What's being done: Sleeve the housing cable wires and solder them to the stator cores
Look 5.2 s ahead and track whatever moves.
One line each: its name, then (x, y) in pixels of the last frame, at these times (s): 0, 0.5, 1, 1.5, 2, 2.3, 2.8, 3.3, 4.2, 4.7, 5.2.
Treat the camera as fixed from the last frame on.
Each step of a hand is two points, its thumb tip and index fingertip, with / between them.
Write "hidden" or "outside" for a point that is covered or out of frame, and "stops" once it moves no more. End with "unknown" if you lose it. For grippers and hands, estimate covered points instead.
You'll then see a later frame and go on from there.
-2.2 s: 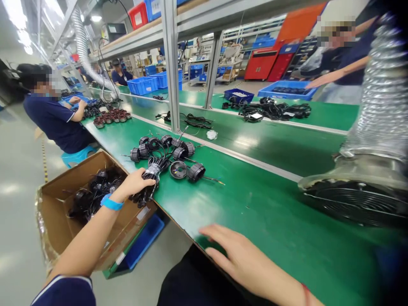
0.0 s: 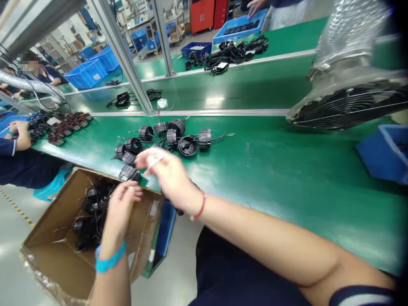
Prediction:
cable bundle with black housings: (156, 146) (162, 162) (174, 160) (168, 161) (163, 157) (172, 161) (170, 163) (175, 158) (169, 161) (152, 145) (134, 125)
clear plastic wrap strip: (153, 159) (165, 168) (166, 168) (173, 167) (186, 179) (149, 199) (192, 168) (180, 211) (234, 162) (193, 162) (148, 163)
left hand: (136, 187)/(138, 185) (179, 202)/(176, 205) (144, 185)/(147, 182) (182, 195)/(178, 184) (152, 174)/(161, 177) (128, 172)/(131, 169) (184, 194)/(182, 184) (165, 179)/(170, 183) (142, 170)/(142, 173) (135, 141)/(133, 139) (145, 174)/(136, 159)
right hand: (149, 162)/(139, 163) (187, 167)/(179, 171) (134, 205)/(134, 209) (194, 166)/(186, 168) (186, 184)/(183, 188) (136, 209)/(128, 217) (204, 177)/(199, 179) (188, 217)/(183, 229) (186, 180)/(190, 172) (143, 171)/(154, 160) (144, 170)/(148, 173)

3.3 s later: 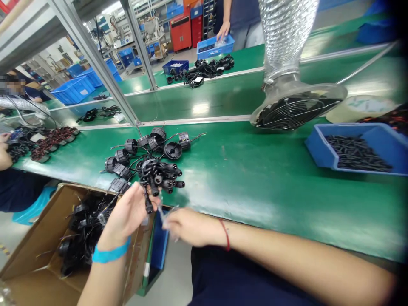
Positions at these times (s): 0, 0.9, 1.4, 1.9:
cable bundle with black housings: (152, 165) (150, 168) (137, 155) (116, 139)
clear plastic wrap strip: (164, 214) (208, 165) (176, 168) (133, 172)
left hand: (147, 185)/(152, 188) (128, 179)/(129, 182) (122, 152)/(120, 151) (131, 182)/(122, 169)
right hand: (171, 219)/(167, 231) (168, 185)/(173, 177) (130, 180)/(140, 169) (129, 179)/(133, 182)

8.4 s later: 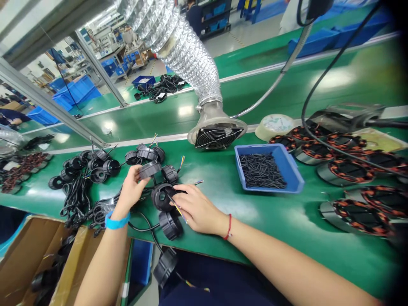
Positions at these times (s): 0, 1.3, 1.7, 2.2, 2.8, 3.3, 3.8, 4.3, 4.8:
cable bundle with black housings: (143, 200) (150, 200) (150, 206) (150, 201) (151, 206) stops
small black wire sleeves: hidden hidden hidden hidden hidden (248, 152) (246, 153) (184, 148) (182, 151)
left hand: (150, 176)/(146, 167) (147, 150)/(141, 149) (167, 157)/(168, 155) (174, 154)/(177, 154) (181, 160)/(182, 159) (180, 158)/(181, 160) (179, 158)/(180, 160) (175, 154)/(175, 158) (175, 155)/(174, 159)
right hand: (180, 208)/(170, 208) (181, 217)/(180, 218) (243, 154)/(239, 152) (244, 159)/(242, 159) (248, 154)/(244, 156) (245, 151)/(248, 154) (245, 152)/(248, 156) (187, 148)/(186, 151) (185, 150)/(184, 153)

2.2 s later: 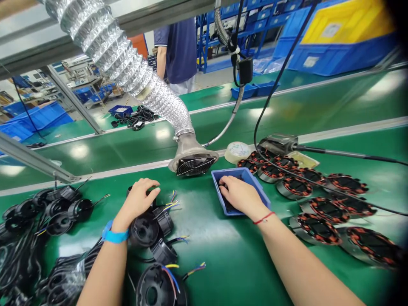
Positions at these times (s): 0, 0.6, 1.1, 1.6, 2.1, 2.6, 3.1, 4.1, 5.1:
cable bundle with black housings: (131, 251) (133, 259) (134, 260) (135, 261) (131, 260) (133, 260) stops
small black wire sleeves: hidden hidden (221, 181) (220, 183) (162, 183) (158, 185) (156, 186) (156, 189) (150, 192)
left hand: (157, 188)/(160, 187) (164, 194)/(165, 192) (164, 193)/(165, 194) (163, 193)/(164, 194) (158, 189)/(158, 192) (158, 190)/(157, 193) (159, 191)/(158, 194) stops
right hand: (222, 186)/(220, 185) (224, 181)/(221, 183) (222, 180)/(224, 182) (221, 180)/(225, 183) (169, 181)/(169, 184) (168, 183)/(167, 186) (167, 184)/(165, 187) (165, 186)/(163, 189) (161, 186)/(158, 187)

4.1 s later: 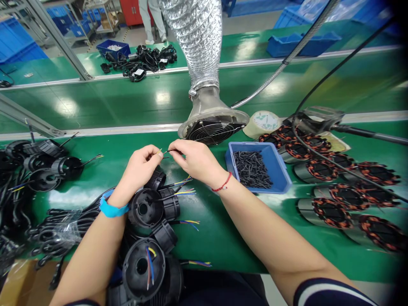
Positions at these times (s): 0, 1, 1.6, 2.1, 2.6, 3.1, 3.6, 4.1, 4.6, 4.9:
small black wire sleeves: (168, 153) (166, 156) (153, 158) (155, 158) (159, 154) stops
small black wire sleeves: hidden hidden hidden hidden hidden hidden (246, 156) (196, 155) (185, 153) (185, 158)
left hand: (162, 154)/(161, 161) (165, 156)/(163, 163) (154, 160)/(158, 160) (156, 158)/(159, 160) (164, 184)/(176, 178) (166, 186)/(166, 190) (177, 173)/(180, 169) (175, 168)/(174, 172) stops
right hand: (171, 152)/(168, 154) (169, 150)/(164, 152) (169, 153)/(166, 155) (165, 155)/(163, 150) (238, 167)/(234, 160) (237, 162)/(231, 160) (244, 155)/(243, 157) (193, 157)/(194, 159) (185, 155)/(185, 158) (185, 158)/(186, 161)

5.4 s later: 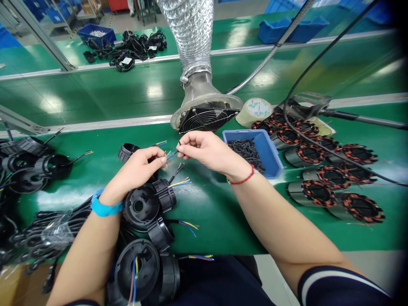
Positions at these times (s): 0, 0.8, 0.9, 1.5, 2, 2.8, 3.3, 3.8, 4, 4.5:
small black wire sleeves: (178, 149) (172, 155) (173, 154) (171, 157) (172, 157) (172, 159) (172, 157) (171, 163) (171, 164) (165, 156)
left hand: (167, 158)/(165, 165) (167, 157)/(164, 164) (167, 159)/(165, 165) (168, 160)/(165, 167) (168, 161)/(165, 168) (168, 162)/(165, 168) (167, 161)/(165, 168) (163, 167)/(163, 174) (164, 168)/(164, 174) (165, 160)/(162, 166)
right hand: (176, 150)/(179, 152) (173, 154)/(174, 156) (176, 150)/(176, 152) (175, 153)/(172, 156) (177, 150)/(173, 154) (178, 153)/(175, 157) (178, 151)/(171, 153) (176, 155)/(169, 154) (176, 158)/(170, 162) (175, 150)/(172, 146)

